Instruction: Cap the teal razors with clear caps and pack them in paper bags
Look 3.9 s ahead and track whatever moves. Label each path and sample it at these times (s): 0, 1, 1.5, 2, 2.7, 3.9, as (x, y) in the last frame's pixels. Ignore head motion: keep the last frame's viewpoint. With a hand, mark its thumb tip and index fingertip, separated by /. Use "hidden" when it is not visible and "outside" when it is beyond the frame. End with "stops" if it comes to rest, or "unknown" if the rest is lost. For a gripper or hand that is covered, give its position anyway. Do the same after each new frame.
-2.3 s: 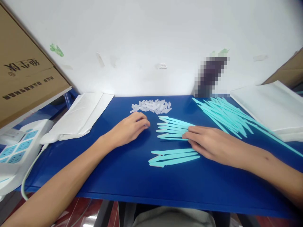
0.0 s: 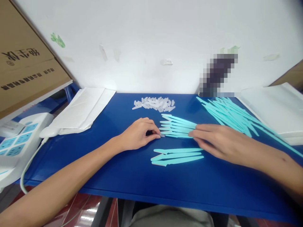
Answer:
teal razor: (177, 151) (177, 151) (177, 151) (181, 147) (182, 144) (183, 143)
clear razor cap: hidden hidden hidden (136, 107) (135, 106) (162, 140)
left hand: (160, 137)/(161, 138) (146, 218)/(149, 212) unknown

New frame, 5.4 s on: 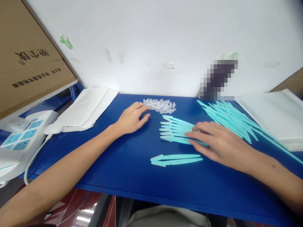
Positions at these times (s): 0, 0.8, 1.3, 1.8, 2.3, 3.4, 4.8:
teal razor: (176, 156) (177, 152) (177, 142) (179, 143) (180, 143) (181, 145) (181, 145)
teal razor: (177, 162) (177, 162) (177, 162) (177, 162) (177, 162) (177, 162) (191, 152)
clear razor cap: hidden (133, 113) (154, 136) hidden hidden hidden hidden
left hand: (150, 117)/(151, 112) (128, 115)/(136, 115) (154, 141)/(153, 138) (148, 131)/(151, 131) (150, 130)/(158, 129) (165, 134)/(162, 130) (163, 158)/(161, 159)
right hand: (193, 142)/(186, 139) (190, 153)/(187, 155) (195, 145)/(184, 144) (196, 143)/(187, 143) (195, 145)/(190, 148) (189, 147)/(183, 146) (203, 157)/(193, 157)

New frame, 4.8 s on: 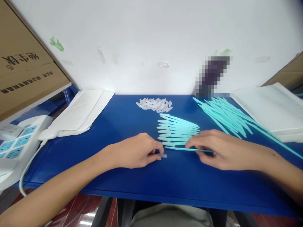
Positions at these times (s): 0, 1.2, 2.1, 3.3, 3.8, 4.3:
bunch of capped teal razors: (177, 129) (177, 129) (169, 135) (190, 111) (175, 127) (169, 140)
teal razor: (188, 149) (182, 154) hidden hidden hidden hidden
clear razor cap: (163, 156) (170, 154) hidden hidden hidden hidden
white paper bag: (78, 113) (78, 113) (78, 113) (78, 113) (78, 113) (72, 93)
left hand: (161, 157)/(160, 158) (173, 157)/(166, 157) (153, 124)/(140, 133) (207, 103)/(203, 106) (104, 96)/(91, 91) (43, 75)/(86, 78)
right hand: (200, 153)/(191, 154) (187, 154)/(191, 160) (177, 144)/(176, 135) (160, 130)/(169, 135) (163, 129)/(177, 135) (163, 134)/(169, 140)

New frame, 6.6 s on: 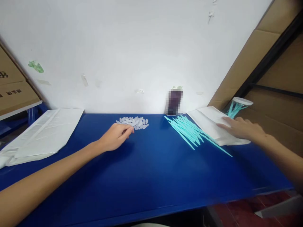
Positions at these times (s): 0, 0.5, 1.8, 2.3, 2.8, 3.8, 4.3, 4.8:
bunch of uncapped teal razors: hidden (189, 124) (147, 147) (155, 147) (152, 154) (152, 153) (153, 149) (155, 155)
left hand: (134, 128)/(133, 136) (134, 133)/(130, 139) (131, 146)/(132, 142) (127, 137)/(126, 135) (134, 150)/(137, 144) (143, 162)/(150, 155) (142, 161)/(148, 159) (137, 159)/(143, 159)

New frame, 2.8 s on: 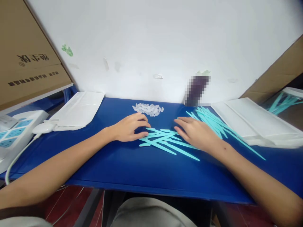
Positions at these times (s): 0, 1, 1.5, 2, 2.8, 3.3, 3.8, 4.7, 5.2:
bunch of uncapped teal razors: (166, 140) (166, 140) (168, 136) (169, 142) (164, 141) (163, 142) (161, 132) stops
left hand: (148, 134)/(152, 129) (157, 146)/(164, 141) (155, 144)/(161, 145) (151, 142)/(157, 144) (152, 151)/(157, 153) (141, 122)/(130, 127) (138, 123)/(132, 127) (145, 139)/(143, 137) (152, 130)/(148, 134)
right hand: (174, 128)/(172, 125) (177, 138)/(170, 135) (178, 138)/(172, 135) (177, 150)/(168, 139) (170, 144)/(165, 135) (170, 159)/(162, 133) (170, 138)/(166, 134) (169, 137)/(165, 130) (170, 138)/(164, 136)

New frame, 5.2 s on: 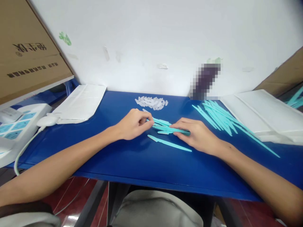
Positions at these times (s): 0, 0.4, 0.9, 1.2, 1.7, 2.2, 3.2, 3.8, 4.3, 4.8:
bunch of uncapped teal razors: (165, 127) (165, 128) (171, 129) (165, 131) (165, 132) (164, 134) (165, 137) (163, 138) (164, 138) (166, 139)
left hand: (155, 124)/(151, 128) (146, 125)/(134, 131) (156, 146)/(162, 144) (153, 142)/(156, 146) (155, 139)/(150, 139) (153, 129)/(146, 128) (151, 132)/(157, 132) (151, 131)/(158, 124) (152, 132)/(157, 126) (153, 133)/(160, 123)
right hand: (174, 133)/(167, 130) (172, 135)/(164, 133) (179, 125)/(175, 121) (173, 135)/(165, 132) (173, 133)/(166, 132) (173, 131)/(167, 130) (175, 133)/(168, 131) (171, 144)/(162, 136) (174, 138)/(168, 134) (177, 132)/(172, 132)

